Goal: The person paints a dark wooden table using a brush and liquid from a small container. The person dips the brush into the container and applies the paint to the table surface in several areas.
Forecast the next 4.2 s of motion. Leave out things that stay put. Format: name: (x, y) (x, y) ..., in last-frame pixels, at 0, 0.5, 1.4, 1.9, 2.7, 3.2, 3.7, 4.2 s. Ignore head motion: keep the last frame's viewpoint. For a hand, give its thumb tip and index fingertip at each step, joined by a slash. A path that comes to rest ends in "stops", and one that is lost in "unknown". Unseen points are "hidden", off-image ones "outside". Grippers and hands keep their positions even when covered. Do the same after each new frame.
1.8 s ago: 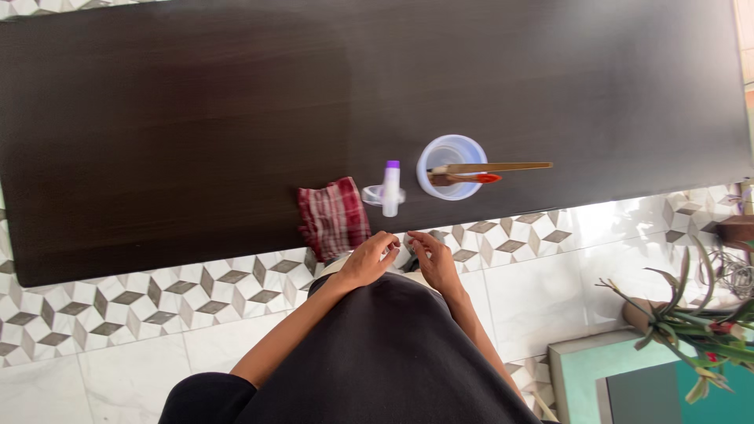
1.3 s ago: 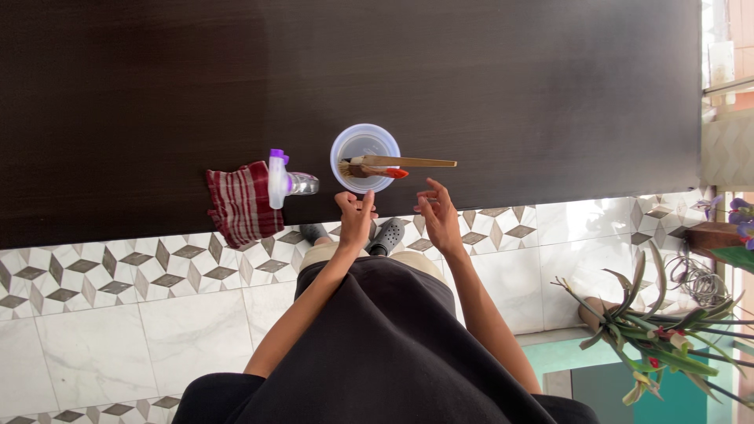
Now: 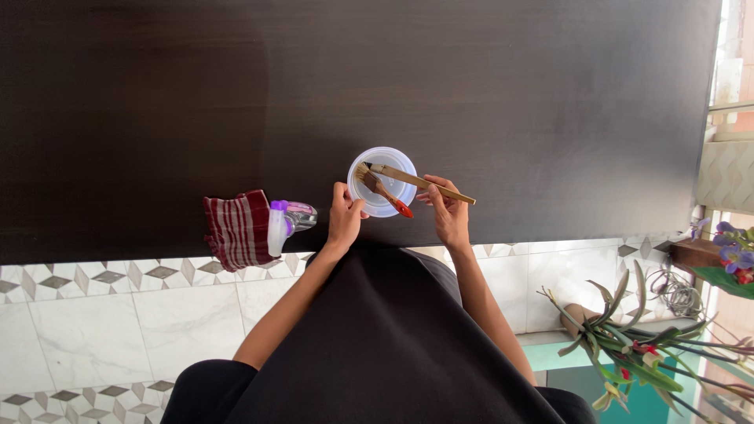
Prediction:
long wooden brush with black bristles: (419, 181) (436, 175) (377, 174) (351, 107) (317, 34) (326, 20) (331, 30) (322, 13)
round translucent plastic container: (382, 181) (427, 170) (425, 175) (437, 133) (407, 66) (399, 54) (397, 45) (395, 35)
short paintbrush with red-tipped handle: (385, 193) (413, 182) (425, 190) (434, 153) (411, 107) (405, 101) (404, 94) (403, 89)
left hand: (361, 199)/(353, 196) (400, 191)/(377, 169) (387, 174)/(387, 165) (358, 114)/(352, 104) (330, 56)/(327, 52) (341, 47)/(335, 48) (346, 58)/(339, 57) (341, 50)/(332, 48)
right hand: (432, 186)/(425, 178) (423, 189)/(422, 172) (446, 179)/(441, 158) (459, 153)/(457, 133) (437, 110)/(439, 88) (429, 103)/(431, 81) (429, 96)/(431, 76) (428, 92)/(431, 69)

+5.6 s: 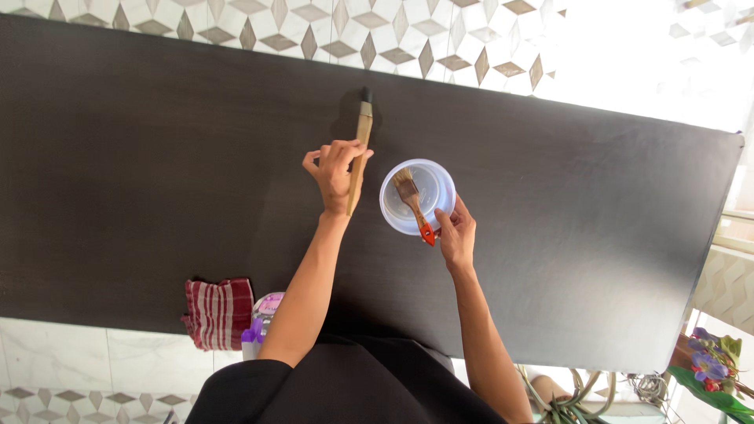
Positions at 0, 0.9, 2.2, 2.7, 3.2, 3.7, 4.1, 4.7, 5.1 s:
long wooden brush with black bristles: (359, 152) (387, 160) (383, 250) (378, 256) (374, 245) (373, 260) (380, 251) (374, 268) (380, 258)
round translucent plastic container: (417, 197) (437, 224) (445, 275) (437, 282) (431, 283) (435, 278) (441, 281) stops
short paintbrush with red-tipped handle: (416, 208) (434, 235) (443, 287) (434, 290) (430, 292) (433, 287) (438, 290) stops
left hand: (370, 152)/(365, 150) (397, 160)/(394, 162) (392, 247)/(384, 251) (388, 252)/(382, 254) (385, 240)/(379, 242) (381, 258)/(377, 258) (389, 250)/(385, 251) (385, 265)/(381, 267) (390, 255)/(386, 258)
right hand: (438, 211)/(445, 187) (457, 239)/(466, 217) (470, 287)/(468, 266) (463, 291)/(461, 268) (457, 292)/(458, 270) (460, 289)/(461, 268) (465, 292)/(468, 272) stops

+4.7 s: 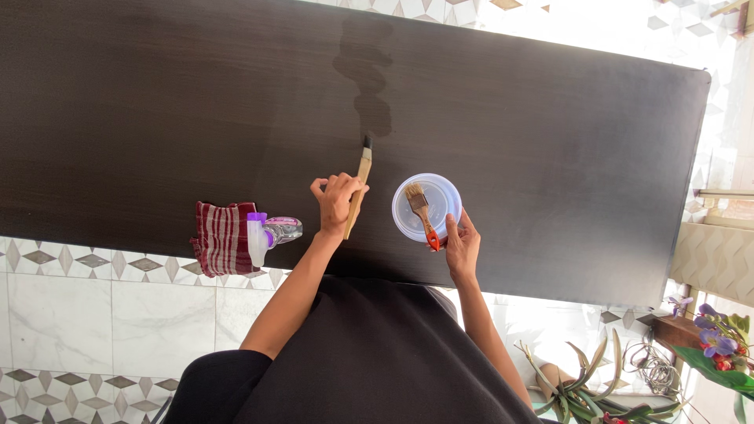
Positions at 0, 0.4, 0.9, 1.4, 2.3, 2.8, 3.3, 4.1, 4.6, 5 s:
long wooden brush with black bristles: (358, 188) (364, 180) (370, 180) (365, 182) (377, 199) (376, 208) (379, 205) (375, 211) (374, 205) (375, 186)
short paintbrush with red-tipped handle: (423, 217) (423, 221) (423, 220) (426, 225) stops
left hand: (369, 187)/(365, 187) (374, 177)/(370, 179) (380, 179)/(375, 183) (375, 181)/(369, 185) (386, 197)/(378, 203) (385, 205)/(378, 211) (387, 203)/(383, 208) (383, 208)/(376, 216) (382, 203)/(376, 208) (384, 183)/(378, 188)
right hand: (449, 215)/(452, 202) (450, 218)/(453, 206) (449, 219)/(451, 204) (451, 224)/(455, 210) (448, 221)/(452, 207) (448, 224)/(451, 211) (450, 228)/(453, 215) (449, 232)/(453, 218) stops

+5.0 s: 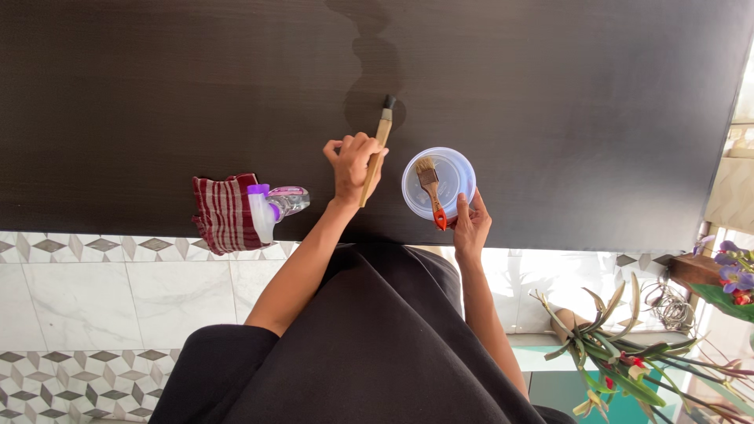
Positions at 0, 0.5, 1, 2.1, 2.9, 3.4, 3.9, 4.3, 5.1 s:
long wooden brush with black bristles: (377, 152) (380, 151) (386, 146) (388, 129) (400, 134) (400, 138) (386, 135) (358, 114) (368, 113)
round translucent plastic container: (438, 183) (450, 169) (460, 162) (457, 160) (451, 151) (447, 147) (447, 146) (448, 145) (446, 139)
short paintbrush with red-tipped handle: (432, 193) (445, 178) (456, 173) (453, 171) (446, 163) (443, 158) (442, 158) (443, 156) (441, 150)
left hand: (386, 148)/(381, 154) (386, 148)/(385, 152) (395, 141)/(391, 147) (394, 127)/(395, 132) (407, 132)/(406, 136) (411, 136)/(406, 139) (394, 133)/(392, 136) (367, 108)/(365, 115) (375, 110)/(372, 119)
right hand: (462, 195)/(467, 182) (476, 176)/(480, 163) (488, 169)/(489, 155) (484, 162)/(485, 149) (478, 157)/(481, 145) (473, 153)/(478, 140) (473, 150)/(476, 139) (474, 150)/(477, 138) (472, 143)/(476, 132)

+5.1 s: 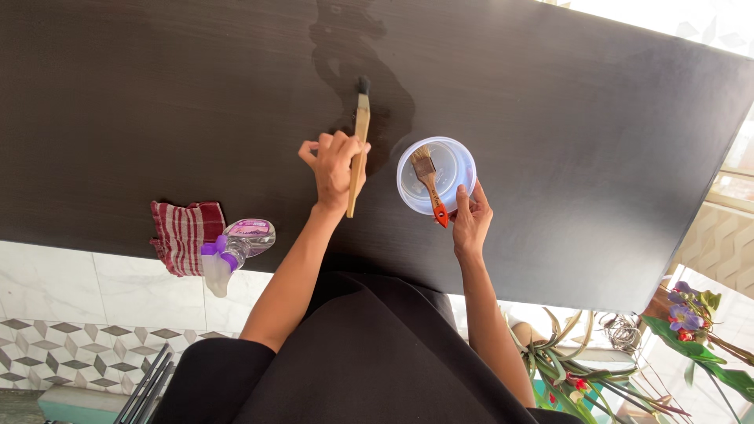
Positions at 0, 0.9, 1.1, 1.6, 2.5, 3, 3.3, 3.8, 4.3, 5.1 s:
long wooden brush with black bristles: (358, 147) (350, 137) (338, 114) (358, 139) (357, 96) (317, 78) (343, 98) (358, 89) (370, 85) (351, 111)
left hand: (366, 145)/(362, 155) (360, 134)/(356, 137) (344, 109)/(345, 114) (368, 136)/(364, 142) (368, 92)/(362, 103) (328, 68)/(322, 77) (355, 91)/(349, 101) (371, 87)/(365, 93) (385, 81)/(377, 89) (366, 106)/(358, 112)

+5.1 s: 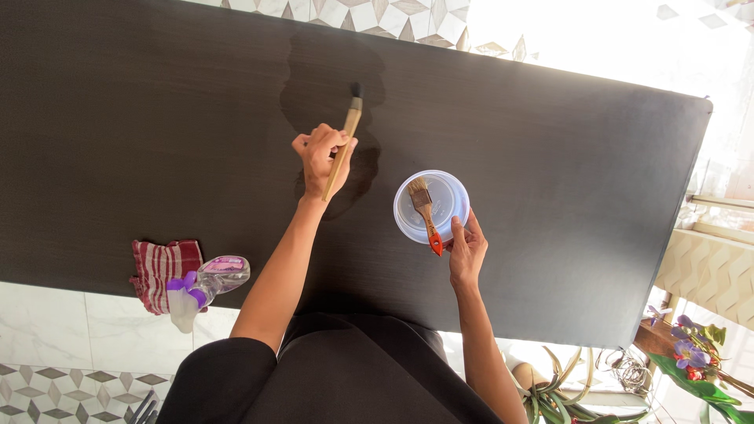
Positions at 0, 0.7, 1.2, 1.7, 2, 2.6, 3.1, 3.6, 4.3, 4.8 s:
long wooden brush with black bristles: (343, 143) (363, 191) (366, 192) (373, 210) (359, 208) (374, 218) (366, 221) (367, 228) (361, 242) (354, 247)
round translucent plastic container: (431, 206) (432, 223) (447, 242) (450, 240) (449, 239) (453, 239) (453, 243) (440, 252) (417, 260) (413, 270)
short paintbrush with red-tipped handle: (426, 217) (428, 234) (441, 251) (445, 250) (444, 249) (448, 249) (448, 252) (435, 261) (410, 269) (407, 277)
left hand: (356, 138)/(349, 143) (374, 190)/(368, 193) (379, 188)/(371, 194) (385, 210)/(377, 213) (373, 204)/(365, 207) (386, 216)/(380, 220) (377, 217)/(371, 223) (378, 223)/(372, 230) (371, 240)/(361, 248) (365, 245)/(355, 254)
right hand: (456, 218)/(462, 202) (457, 236)/(464, 217) (470, 257)/(479, 238) (474, 255)/(481, 237) (473, 253)/(479, 235) (477, 254)/(482, 234) (475, 258)/(483, 239) (462, 268)/(471, 248) (437, 277)/(448, 259) (431, 288)/(444, 271)

